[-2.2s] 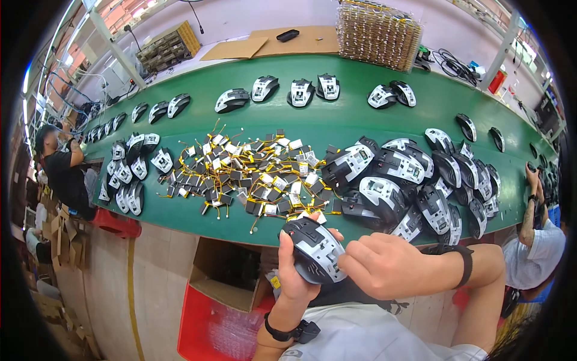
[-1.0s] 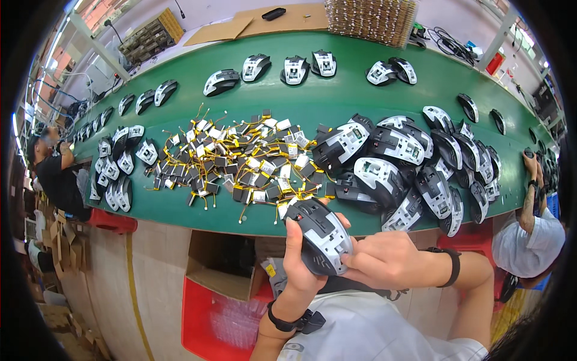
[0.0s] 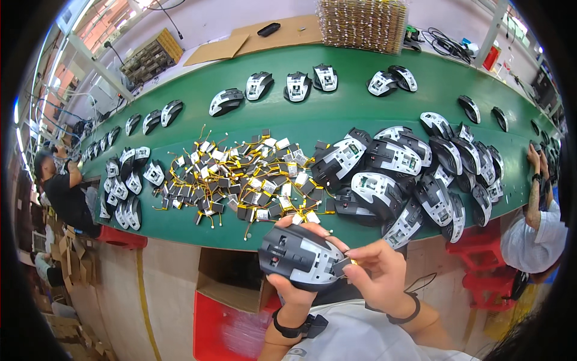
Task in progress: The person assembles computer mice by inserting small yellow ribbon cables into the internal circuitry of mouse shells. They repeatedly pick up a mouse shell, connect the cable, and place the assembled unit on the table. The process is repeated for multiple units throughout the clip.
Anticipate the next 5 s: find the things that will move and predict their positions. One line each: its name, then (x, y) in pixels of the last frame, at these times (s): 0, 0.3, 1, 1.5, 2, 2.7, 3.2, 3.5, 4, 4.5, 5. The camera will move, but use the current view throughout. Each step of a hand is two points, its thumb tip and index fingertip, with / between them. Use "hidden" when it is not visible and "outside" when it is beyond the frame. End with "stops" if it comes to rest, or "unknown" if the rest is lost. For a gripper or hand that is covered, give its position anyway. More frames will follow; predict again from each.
black and white mouse shell: (301, 257) (306, 253) (326, 250) (325, 245) (313, 241) (316, 244) (327, 251) (333, 249) (335, 251) (332, 249) (340, 246)
small battery with yellow cable: (343, 267) (349, 261) (346, 264) (343, 260) (322, 257) (332, 259) (345, 267) (351, 269) (347, 270) (343, 268) (347, 261)
left hand: (262, 279)/(291, 215) (261, 269)/(295, 212) (281, 239)/(329, 215) (278, 232)/(325, 213) (263, 230)/(311, 207) (270, 232)/(316, 213) (282, 236)/(329, 220) (287, 235)/(334, 217) (288, 229)/(335, 217) (289, 226)/(333, 216) (295, 225)/(335, 220)
right hand: (344, 271)/(349, 255) (345, 266)/(354, 252) (348, 271)/(357, 249) (349, 268)/(350, 260) (343, 283)/(332, 269) (353, 281)/(343, 270) (354, 279)/(349, 279) (357, 280)/(356, 277) (353, 277)/(342, 244) (351, 274)/(335, 242) (351, 270)/(332, 241)

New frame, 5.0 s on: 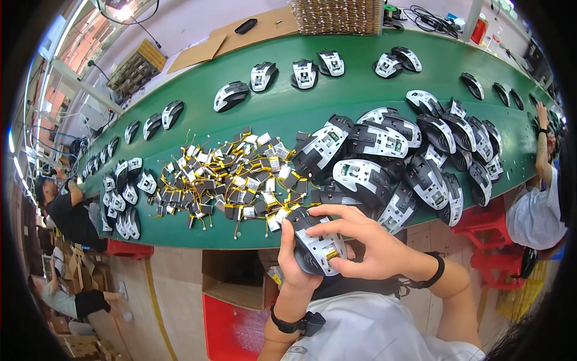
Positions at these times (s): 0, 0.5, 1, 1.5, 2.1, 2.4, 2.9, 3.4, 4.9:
black and white mouse shell: (316, 242) (347, 242) (452, 72) (450, 77) (445, 89) stops
black and white mouse shell: (407, 60) (407, 60) (407, 60) (419, 52) (273, 258) (267, 259) (271, 254) (284, 248) (296, 254)
small battery with yellow cable: hidden hidden hidden hidden hidden (266, 156) (251, 129) hidden hidden
left hand: (278, 221)/(318, 213) (302, 221)/(340, 197) (320, 235)/(336, 212) (309, 228)/(315, 201) (239, 258)/(267, 222) (238, 261)/(263, 224) (237, 255)/(264, 218) (238, 246)/(278, 209) (253, 248)/(299, 216)
right hand: (337, 264)/(314, 236) (346, 282)/(325, 205) (454, 93)/(442, 65) (419, 59)/(417, 39) (268, 170)/(269, 161) (271, 159)/(271, 152) (246, 135)/(255, 135) (338, 269)/(325, 262) (349, 271)/(339, 263)

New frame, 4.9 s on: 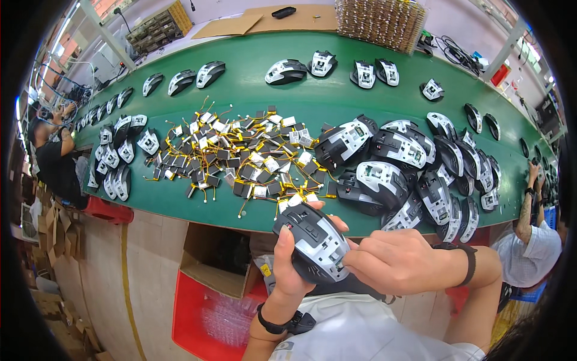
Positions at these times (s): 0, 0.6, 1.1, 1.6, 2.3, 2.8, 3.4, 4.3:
black and white mouse shell: (313, 242) (314, 242) (313, 242) (313, 241) (314, 240) (310, 236) (317, 241) (300, 238)
left hand: (274, 227)/(323, 203) (280, 226)/(320, 204) (280, 225)/(322, 206) (275, 221)/(320, 206) (277, 218)/(323, 207) (274, 214)/(312, 203) (286, 227)/(323, 205) (263, 237)/(299, 195)
right hand: (365, 265)/(359, 255) (364, 266)/(371, 262) (362, 271)/(366, 265) (357, 263)/(350, 255) (363, 265)/(367, 258) (358, 264)/(355, 254) (355, 268)/(351, 265) (338, 255)/(341, 243)

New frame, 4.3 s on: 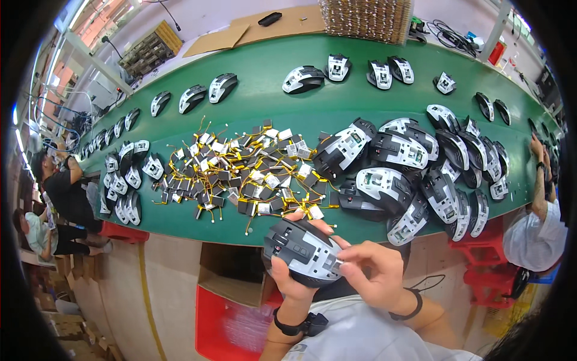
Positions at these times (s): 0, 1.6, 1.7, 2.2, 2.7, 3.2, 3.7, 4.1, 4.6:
black and white mouse shell: (303, 253) (311, 240) (310, 240) (328, 245) (319, 242) (316, 243) (346, 231) (484, 67) hidden
black and white mouse shell: (444, 83) (444, 83) (444, 83) (444, 83) (444, 83) (444, 83) (444, 83) (444, 83) (459, 90)
small battery with yellow cable: (339, 267) (333, 244) (331, 243) (348, 262) (338, 254) (338, 256) (372, 245) hidden hidden
left hand: (265, 257)/(299, 211) (275, 225)/(319, 208) (274, 225)/(317, 207) (295, 226)/(339, 212) (282, 225)/(328, 208) (275, 230)/(324, 206) (305, 226)/(346, 193) (382, 243)/(417, 209) (415, 239)/(437, 242)
right hand: (341, 266)/(343, 255) (344, 263)/(342, 250) (344, 266)/(339, 252) (353, 273)/(354, 264) (354, 280)/(346, 260) (367, 273)/(362, 260) (369, 278)/(383, 232) (474, 85)/(486, 78) (454, 80)/(466, 81)

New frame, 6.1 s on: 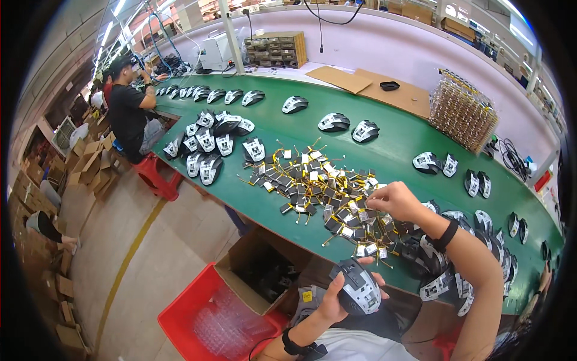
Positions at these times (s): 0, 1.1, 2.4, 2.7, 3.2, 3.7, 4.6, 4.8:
black and white mouse shell: (357, 287) (363, 280) (369, 280) (370, 281) (371, 283) (374, 285) (369, 283) (370, 281)
small battery with yellow cable: (365, 208) (398, 311) hidden hidden hidden hidden (401, 301) (433, 287)
left hand: (334, 273)/(373, 260) (370, 269)/(395, 241) (373, 255)/(399, 248) (369, 249)/(401, 251) (373, 246)/(401, 257) (374, 248)/(404, 259) (369, 252)/(399, 254) (368, 250)/(400, 252)
right hand: (372, 203)/(370, 202) (402, 312)/(392, 313) (415, 302)/(416, 291) (414, 301)/(416, 293) (413, 302)/(419, 294) (413, 304)/(417, 297) (410, 308)/(413, 303) (428, 294)/(431, 280)

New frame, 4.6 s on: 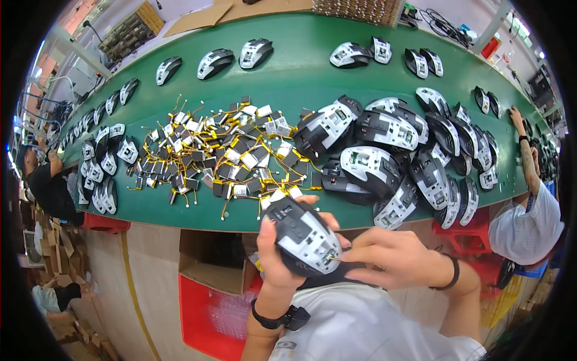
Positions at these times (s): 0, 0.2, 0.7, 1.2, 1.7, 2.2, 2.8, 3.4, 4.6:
black and white mouse shell: (303, 236) (303, 233) (288, 232) (281, 232) (279, 221) (281, 221) (272, 227) (277, 220) (468, 90)
small battery with yellow cable: (343, 259) (382, 231) (332, 248) (325, 250) (321, 242) (311, 237) (303, 235) (308, 239) hidden
left hand: (256, 220)/(312, 198) (254, 218)/(313, 194) (252, 236)/(292, 186) (248, 241)/(290, 184) (239, 216)/(296, 184) (245, 209)/(306, 186) (235, 221)/(280, 185) (240, 214)/(296, 185) (299, 193)/(300, 170)
right hand: (362, 263)/(362, 259) (378, 244)/(375, 221) (334, 249)/(333, 232) (330, 251)/(342, 246) (323, 253)/(325, 236) (329, 256)/(334, 240) (320, 261)/(315, 242) (356, 243)/(356, 218) (436, 68)/(441, 63)

